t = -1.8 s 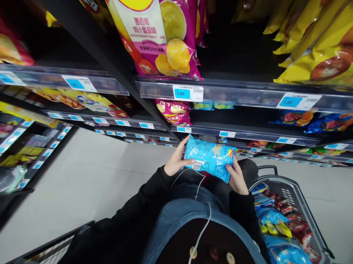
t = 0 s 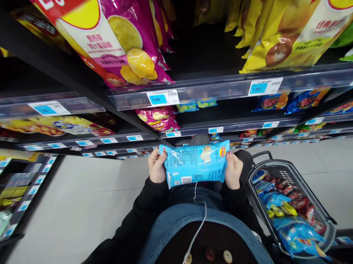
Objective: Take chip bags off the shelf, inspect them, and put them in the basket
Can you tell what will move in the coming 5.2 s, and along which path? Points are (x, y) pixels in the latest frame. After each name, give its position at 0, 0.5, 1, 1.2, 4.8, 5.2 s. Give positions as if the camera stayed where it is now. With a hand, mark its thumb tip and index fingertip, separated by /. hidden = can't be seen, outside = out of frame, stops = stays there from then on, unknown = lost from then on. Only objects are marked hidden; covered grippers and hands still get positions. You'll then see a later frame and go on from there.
light blue Lay's chip bag: (195, 164) (206, 160) (205, 158) (202, 164) (274, 196) (274, 196)
light blue Lay's chip bag: (207, 103) (207, 103) (207, 103) (207, 103) (207, 103) (221, 105)
left hand: (165, 151)/(164, 158) (187, 154)/(184, 149) (205, 159)/(209, 154) (203, 160)/(208, 155) (216, 97)/(213, 95) (224, 99)/(223, 98)
right hand: (229, 154)/(228, 166) (222, 149)/(219, 159) (203, 162)/(205, 159) (204, 163)/(206, 162) (249, 184)/(254, 186) (255, 178)/(260, 181)

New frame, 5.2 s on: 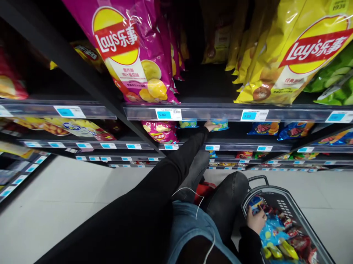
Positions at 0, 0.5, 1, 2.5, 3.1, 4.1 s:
light blue Lay's chip bag: (219, 125) (204, 144) (184, 168) (203, 176) (203, 177) (200, 171)
right hand: (250, 204)/(255, 208) (229, 185)/(229, 180) (205, 162)/(209, 155) (215, 167)/(214, 164) (213, 169)/(212, 168) (200, 174)/(202, 166)

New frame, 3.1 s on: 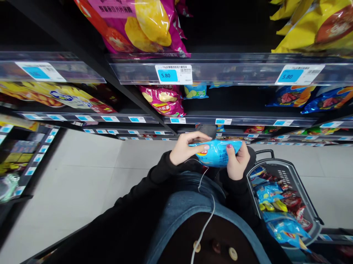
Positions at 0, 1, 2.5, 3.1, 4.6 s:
light blue Lay's chip bag: (217, 153) (214, 146) (198, 148) (205, 149) (203, 152)
right hand: (229, 144)/(227, 143) (212, 149)/(215, 141) (216, 152)/(217, 149) (218, 151)/(219, 147) (214, 156)/(214, 156)

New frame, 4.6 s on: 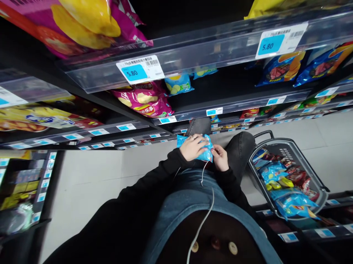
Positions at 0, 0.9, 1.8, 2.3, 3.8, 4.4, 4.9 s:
left hand: (207, 150)/(208, 144) (205, 144)/(202, 144) (202, 141)/(202, 141) (197, 144)/(197, 141) (188, 146)/(187, 147) (181, 152)/(183, 146) (189, 159)/(176, 148)
right hand: (210, 149)/(211, 149) (209, 149)/(208, 150) (213, 141)/(211, 141) (212, 140)/(211, 143) (213, 140)/(213, 144) (213, 140)/(214, 144) (209, 144)/(211, 139)

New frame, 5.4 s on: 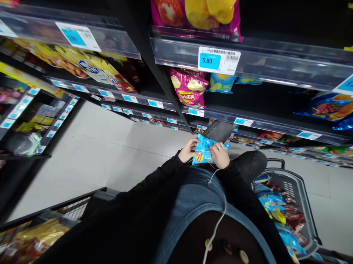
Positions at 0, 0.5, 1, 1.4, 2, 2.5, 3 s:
light blue Lay's chip bag: (207, 150) (205, 149) (204, 151) (206, 151) (207, 151) (206, 151) (221, 150)
left hand: (202, 153)/(198, 143) (200, 152)/(199, 144) (200, 147)/(197, 145) (198, 144)/(194, 143) (197, 140)/(194, 143) (196, 137)/(194, 142) (210, 134)/(204, 136)
right hand: (210, 149)/(209, 150) (206, 150)/(205, 150) (205, 146)/(206, 149) (215, 148)/(221, 151) (225, 156)/(226, 154) (225, 155)/(226, 158) (249, 159)/(248, 159)

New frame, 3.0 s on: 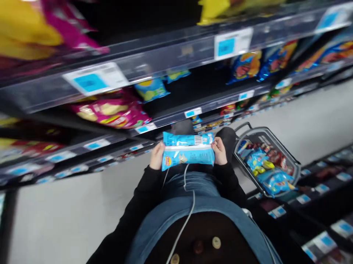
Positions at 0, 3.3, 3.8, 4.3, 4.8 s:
light blue Lay's chip bag: (188, 150) (267, 171) stops
light blue Lay's chip bag: (151, 89) (151, 89) (154, 92) (171, 111) (191, 132)
left hand: (165, 144)/(165, 148) (189, 139)/(187, 129) (173, 76)/(164, 71) unknown
right hand: (212, 144)/(214, 143) (244, 153)/(247, 152) (225, 144)/(229, 140) (225, 143)/(228, 140) (209, 141)/(209, 130)

